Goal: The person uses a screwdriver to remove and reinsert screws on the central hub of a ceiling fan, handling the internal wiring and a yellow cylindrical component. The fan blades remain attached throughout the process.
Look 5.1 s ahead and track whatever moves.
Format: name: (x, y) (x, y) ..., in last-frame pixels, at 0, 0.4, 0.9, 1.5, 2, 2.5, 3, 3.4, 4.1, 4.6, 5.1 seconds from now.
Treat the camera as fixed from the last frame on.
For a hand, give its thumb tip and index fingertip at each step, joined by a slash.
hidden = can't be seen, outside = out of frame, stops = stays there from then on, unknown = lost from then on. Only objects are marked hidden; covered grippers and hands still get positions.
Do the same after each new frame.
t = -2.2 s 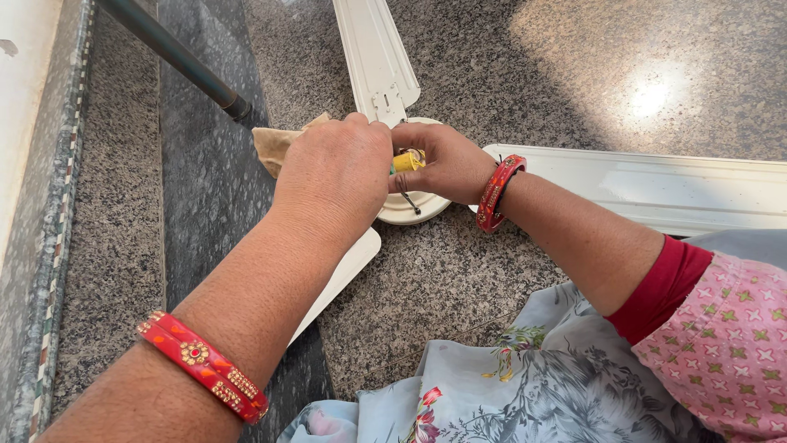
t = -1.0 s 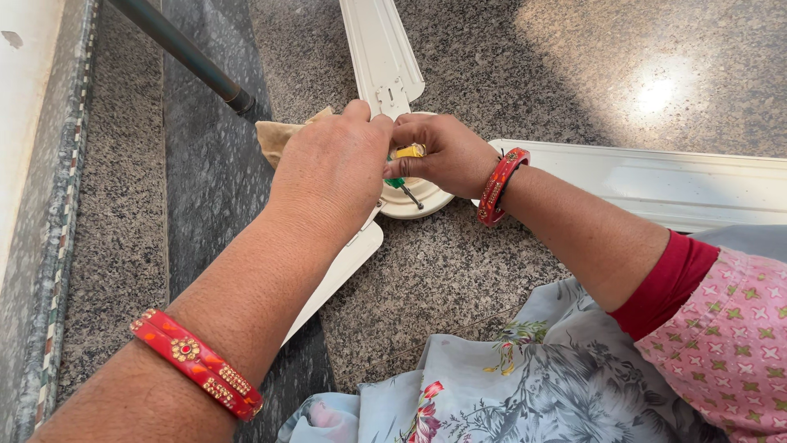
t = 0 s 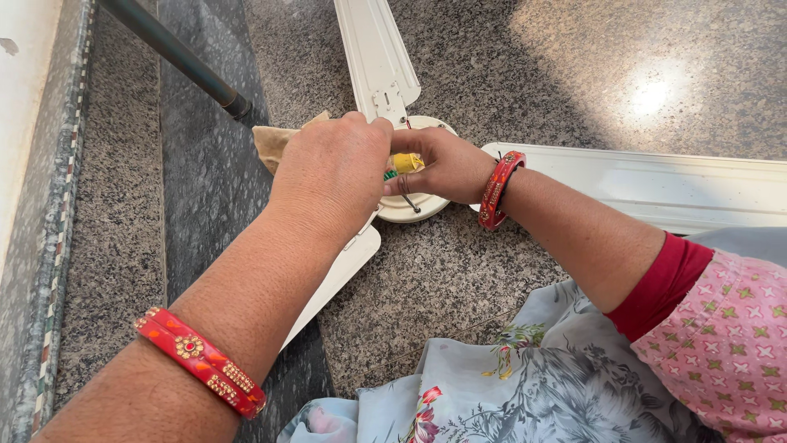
green-handled screwdriver: (391, 177) (393, 186) (395, 184) (397, 187) (384, 180) (372, 176) (340, 226) (352, 256) (380, 252) (395, 234) (395, 234)
left hand: (374, 168)/(372, 149) (374, 166)/(373, 146) (377, 171)/(372, 149) (381, 173)/(383, 144) (371, 171)/(363, 152) (353, 149)/(340, 144) (307, 250)/(307, 220) (315, 272)/(327, 268) (352, 270)/(356, 272) (395, 198)/(401, 192) (402, 200)/(404, 193)
right hand: (384, 191)/(368, 159) (383, 180)/(371, 165) (380, 184)/(370, 162) (381, 192)/(376, 158) (378, 199)/(365, 163) (387, 196)/(374, 173) (388, 234)/(379, 222) (396, 207)/(388, 194) (424, 209)/(413, 189) (426, 206)/(416, 189) (429, 201)/(413, 186)

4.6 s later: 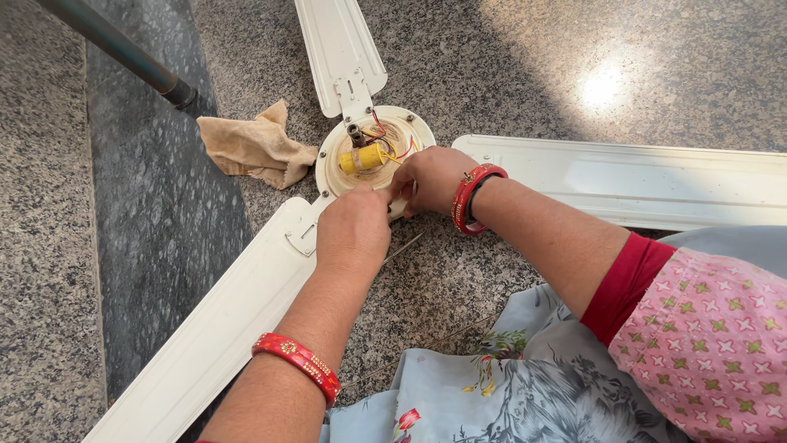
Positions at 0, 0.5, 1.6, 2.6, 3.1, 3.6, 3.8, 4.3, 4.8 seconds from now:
small metal screw: (390, 209) (388, 206) (393, 208) (377, 201) (374, 199) (373, 188) (372, 187) (378, 191) (433, 117)
left hand: (378, 211)/(385, 203) (386, 212)/(387, 203) (370, 207)/(369, 205) (365, 203)/(365, 197) (364, 201)/(361, 196) (364, 195)/(365, 187) (364, 196)/(362, 187) (378, 198)/(373, 184) (433, 127)/(432, 123)
right hand: (413, 218)/(400, 197) (415, 211)/(397, 194) (408, 223)/(400, 205) (388, 192)/(387, 197) (389, 192)/(385, 195) (391, 185)/(376, 177) (391, 182)/(379, 172) (392, 186)/(378, 174) (443, 117)/(443, 106)

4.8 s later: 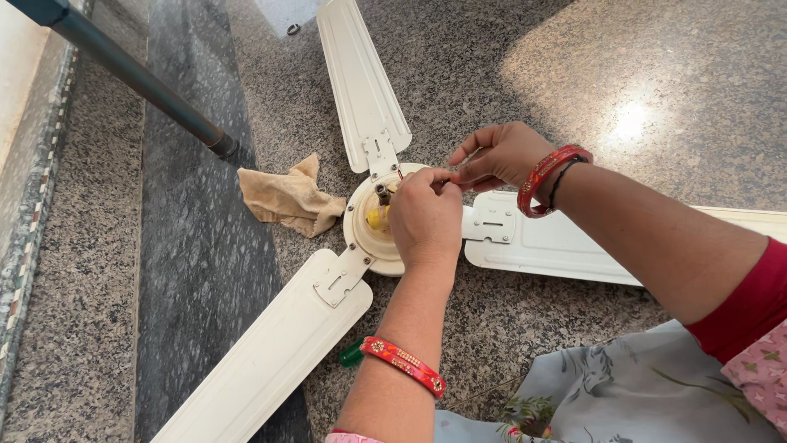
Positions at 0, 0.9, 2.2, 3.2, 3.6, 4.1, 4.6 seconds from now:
green-handled screwdriver: (357, 352) (357, 352) (414, 310) (304, 256) (307, 254) (312, 260) (326, 253)
small metal screw: (453, 176) (528, 145) (546, 146) stops
yellow cylindrical capacitor: (379, 218) (379, 218) (379, 218) (379, 218) (386, 227) (401, 223) (402, 225)
left hand: (452, 185)/(451, 181) (510, 144)/(516, 132) (394, 333)/(397, 319) (294, 274)/(287, 259) (297, 274)/(292, 262) (300, 278)/(295, 262) (321, 266)/(313, 258)
right hand: (462, 175)/(461, 165) (535, 145)/(537, 137) (471, 225)/(456, 194) (420, 225)/(411, 160) (396, 206)/(413, 192) (404, 202)/(400, 191) (402, 206)/(398, 194)

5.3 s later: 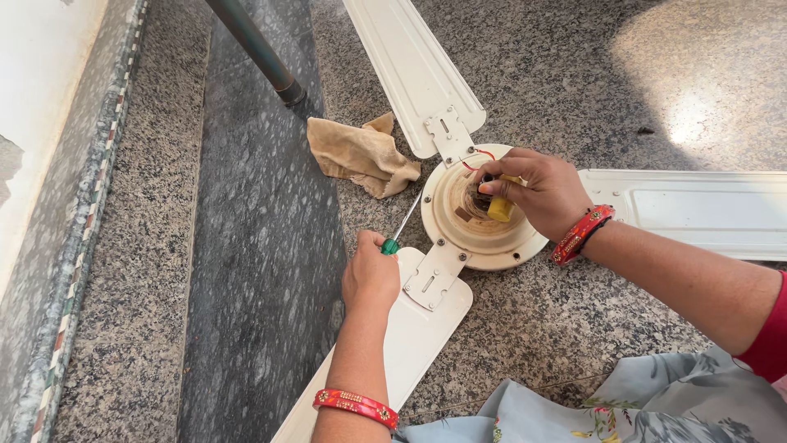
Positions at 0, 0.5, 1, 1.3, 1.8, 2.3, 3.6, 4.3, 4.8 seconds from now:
green-handled screwdriver: (393, 242) (369, 209) (410, 181) (413, 182) (415, 180) (421, 182) (424, 183) hidden hidden
small metal screw: (427, 199) (427, 199) (427, 199) (427, 199) (444, 192) (445, 190) (443, 194) stops
left hand: (390, 253)/(379, 244) (354, 221)/(360, 207) (387, 164)/(392, 167) (392, 166)/(398, 166) (398, 164)/(404, 162) (410, 162)/(411, 165) (412, 156)/(414, 156) (422, 172)/(418, 171) (419, 162)/(416, 162)
right hand: (485, 188)/(482, 173) (471, 209)/(480, 181) (488, 210)/(466, 191) (489, 209)/(467, 192) (485, 212)/(462, 189) (483, 211)/(460, 189) (474, 229)/(459, 190) (477, 258)/(459, 190) (473, 256)/(462, 189)

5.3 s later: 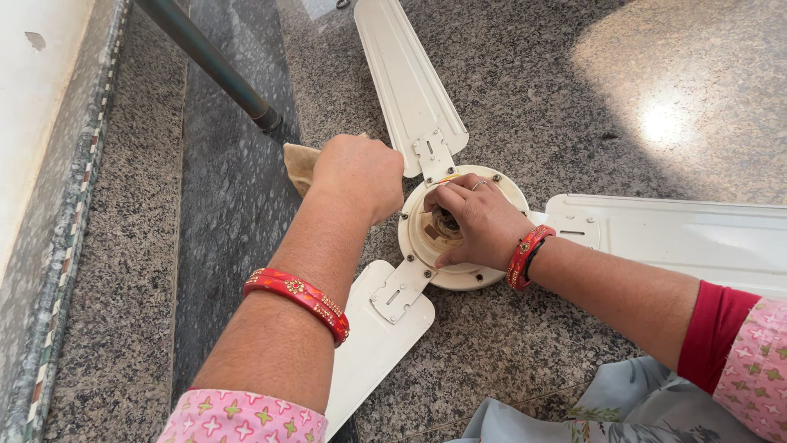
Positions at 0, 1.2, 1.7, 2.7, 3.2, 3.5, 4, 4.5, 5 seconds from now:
green-handled screwdriver: hidden (386, 192) (386, 179) (388, 184) (393, 185) (398, 165) (401, 182) (401, 176) (400, 159)
left hand: (382, 188)/(377, 187) (360, 151)/(364, 123) (385, 145)/(364, 134) (377, 159)/(385, 148) (413, 159)/(390, 163) (402, 164)/(401, 144) (421, 166)/(387, 160) (398, 179)/(407, 143) (417, 162)/(392, 141)
right hand: (440, 272)/(430, 208) (439, 271)/(429, 207) (439, 259)/(428, 207) (394, 213)/(384, 157) (395, 199)/(390, 161) (400, 190)/(399, 163) (391, 199)/(388, 180) (394, 195)/(390, 177) (401, 191)/(400, 181)

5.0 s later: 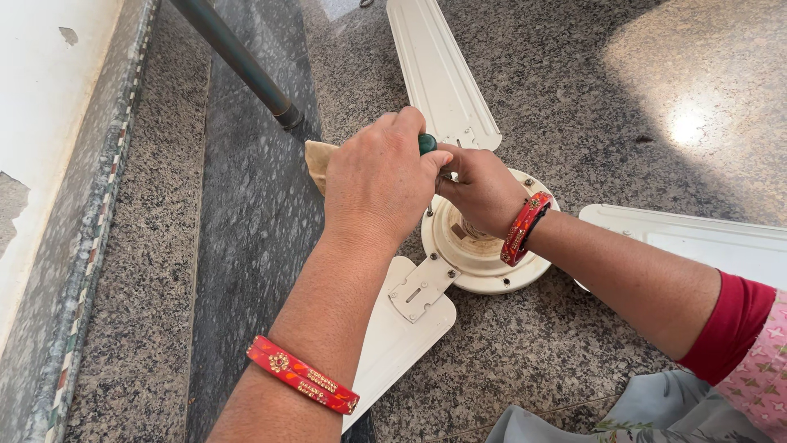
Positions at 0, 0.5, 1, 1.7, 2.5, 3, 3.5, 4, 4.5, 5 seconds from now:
left hand: (445, 152)/(420, 132) (448, 154)/(419, 147) (437, 151)/(441, 129) (434, 143)/(447, 117) (441, 150)/(431, 106) (444, 154)/(419, 141) (445, 156)/(427, 141) (442, 154)/(409, 147) (441, 158)/(409, 146) (428, 146)/(434, 121)
right hand: (425, 183)/(425, 173) (424, 182)/(422, 169) (424, 181)/(422, 165) (430, 175)/(420, 161) (424, 177)/(415, 164) (417, 179)/(412, 157) (417, 183)/(412, 164) stops

